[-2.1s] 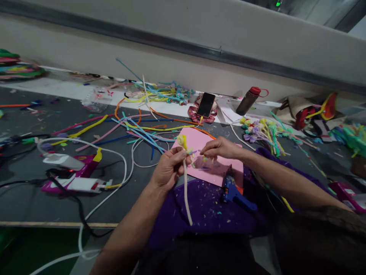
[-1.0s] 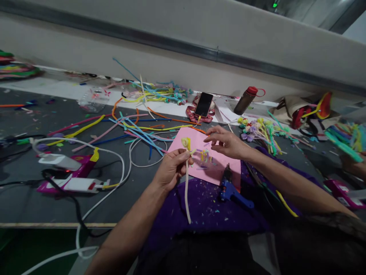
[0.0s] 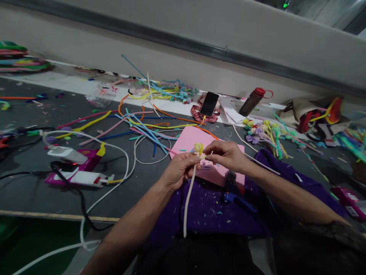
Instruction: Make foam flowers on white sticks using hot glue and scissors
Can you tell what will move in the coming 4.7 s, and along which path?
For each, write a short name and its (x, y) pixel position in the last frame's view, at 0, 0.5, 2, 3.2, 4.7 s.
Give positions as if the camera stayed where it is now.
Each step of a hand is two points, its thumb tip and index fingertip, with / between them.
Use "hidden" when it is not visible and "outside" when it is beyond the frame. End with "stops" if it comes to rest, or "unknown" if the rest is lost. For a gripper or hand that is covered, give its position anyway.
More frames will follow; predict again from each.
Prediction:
white stick with yellow flower head: (192, 183) (191, 186) (175, 193) (177, 181) (186, 173)
left hand: (201, 157)/(199, 166) (202, 159)/(199, 168) (207, 173)/(204, 178) (201, 157)/(201, 163) (198, 152)/(200, 156)
right hand: (207, 158)/(204, 156) (210, 158)/(209, 160) (215, 166)/(213, 166) (207, 163)/(201, 151) (212, 158)/(208, 154)

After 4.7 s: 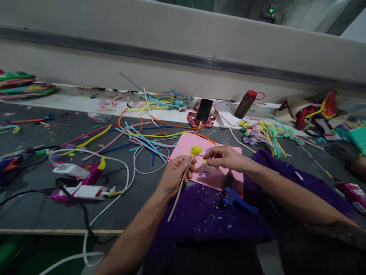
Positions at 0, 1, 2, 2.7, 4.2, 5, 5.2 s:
left hand: (193, 159)/(196, 163) (192, 158)/(193, 161) (192, 157)/(193, 162) (196, 159)/(197, 163) (193, 159)/(194, 167) (187, 154)/(188, 158) (189, 155)/(189, 158)
right hand: (207, 164)/(204, 159) (214, 154)/(212, 153) (207, 159)/(205, 159) (204, 163)/(204, 161) (196, 160)/(197, 161) (204, 152)/(204, 157) (201, 156)/(198, 159)

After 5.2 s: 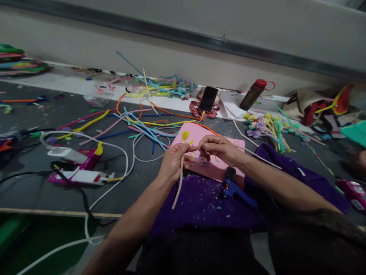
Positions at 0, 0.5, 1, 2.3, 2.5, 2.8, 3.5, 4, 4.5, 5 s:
white stick with yellow flower head: (182, 168) (180, 168) (183, 170) (184, 168) (182, 167) (182, 167) (182, 169) (187, 172) (185, 170) (192, 164)
short yellow strip: (191, 143) (191, 143) (193, 145) (194, 143) (192, 142) (192, 143) (192, 143) (199, 149) (198, 145) (207, 137)
left hand: (191, 144)/(190, 148) (190, 144)/(189, 150) (192, 146)/(191, 150) (192, 145)/(192, 148) (190, 143)/(190, 147) (191, 144)/(190, 149) (190, 144)/(191, 150) (198, 149)/(197, 153) (197, 144)/(195, 150) (205, 137)/(203, 145)
right hand: (204, 146)/(200, 150) (205, 150)/(200, 148) (201, 158)/(195, 155) (204, 158)/(201, 157) (211, 154)/(204, 153) (213, 148)/(209, 147) (210, 152)/(204, 152) (203, 156)/(195, 155) (237, 139)/(231, 137) (228, 150)/(223, 148)

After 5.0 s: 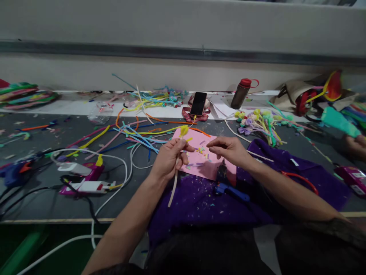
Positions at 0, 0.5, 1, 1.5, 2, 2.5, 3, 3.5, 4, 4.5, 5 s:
white stick with yellow flower head: (177, 166) (182, 181) (180, 180) (180, 183) (179, 186) (179, 186) (180, 187) (183, 185) (183, 184) (181, 186) (192, 191)
short yellow strip: (189, 140) (196, 153) (204, 151) (202, 154) (208, 148) (210, 153) (203, 154) (197, 160) (197, 159) (198, 158) (207, 168)
left hand: (187, 141)/(187, 147) (195, 152)/(197, 160) (195, 158)/(195, 165) (197, 162)/(197, 172) (197, 164)/(194, 176) (197, 162)/(203, 169) (198, 162)/(203, 169) (196, 158)/(201, 168) (197, 159)/(200, 168) (194, 158)/(198, 167) (206, 165)/(208, 173)
right hand: (211, 150)/(207, 148) (200, 154)/(198, 153) (209, 152)/(207, 153) (207, 156)/(205, 156) (213, 148)/(213, 150) (215, 152)/(216, 155) (209, 154)/(208, 156) (202, 159)/(199, 161) (201, 162)/(200, 163) (208, 158)/(205, 158) (229, 192)/(229, 179)

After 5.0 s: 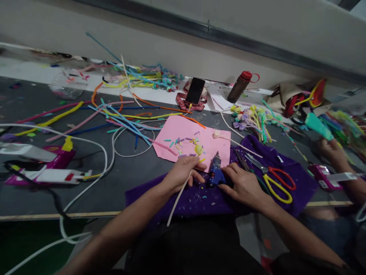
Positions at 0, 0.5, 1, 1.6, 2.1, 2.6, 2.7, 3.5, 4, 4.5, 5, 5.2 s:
white stick with yellow flower head: (185, 184) (185, 188) (182, 180) (181, 179) (181, 179) (181, 179) (181, 179) (180, 181) (180, 179) (182, 181) (179, 185) (176, 190)
blue hot glue gun: (217, 173) (247, 159) (225, 162) (218, 160) (215, 162) (213, 162) (213, 163) (222, 166) (217, 175) (217, 176) stops
short yellow strip: (202, 160) (205, 165) hidden hidden hidden hidden hidden (194, 154) (194, 154) (199, 158) (201, 161) (207, 153)
left hand: (202, 158)/(203, 166) (205, 162)/(205, 169) (194, 151)/(197, 159) (192, 150)/(197, 158) (191, 150)/(196, 158) (192, 151)/(195, 158) (192, 151)/(195, 158) (190, 151)/(195, 160) (190, 151)/(195, 162) (197, 156)/(200, 168) (199, 159)/(200, 171) (201, 164)/(201, 176)
right hand: (222, 185)/(222, 172) (249, 170)/(241, 168) (226, 179)/(216, 176) (218, 174)/(213, 180) (216, 175)/(214, 180) (215, 176)/(212, 180) (215, 176)/(213, 180) (225, 183)/(222, 176) (223, 185)/(222, 173) (207, 163)/(202, 157) (207, 161)/(205, 162) (213, 153)/(211, 154)

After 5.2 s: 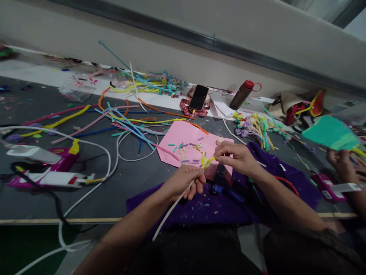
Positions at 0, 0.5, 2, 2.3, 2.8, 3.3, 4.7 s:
white stick with yellow flower head: (180, 196) (178, 198) (178, 198) (179, 192) (194, 180) (195, 168) (181, 178)
left hand: (206, 170)/(205, 183) (206, 173)/(206, 186) (205, 172)/(205, 184) (202, 165)/(205, 177) (189, 155)/(199, 155) (189, 156)/(187, 155) (184, 150)/(184, 154)
right hand: (218, 160)/(216, 161) (213, 165)/(211, 166) (212, 165)/(209, 166) (219, 159)/(212, 152) (195, 168)/(195, 173) (188, 163)/(193, 171) (209, 150)/(207, 151)

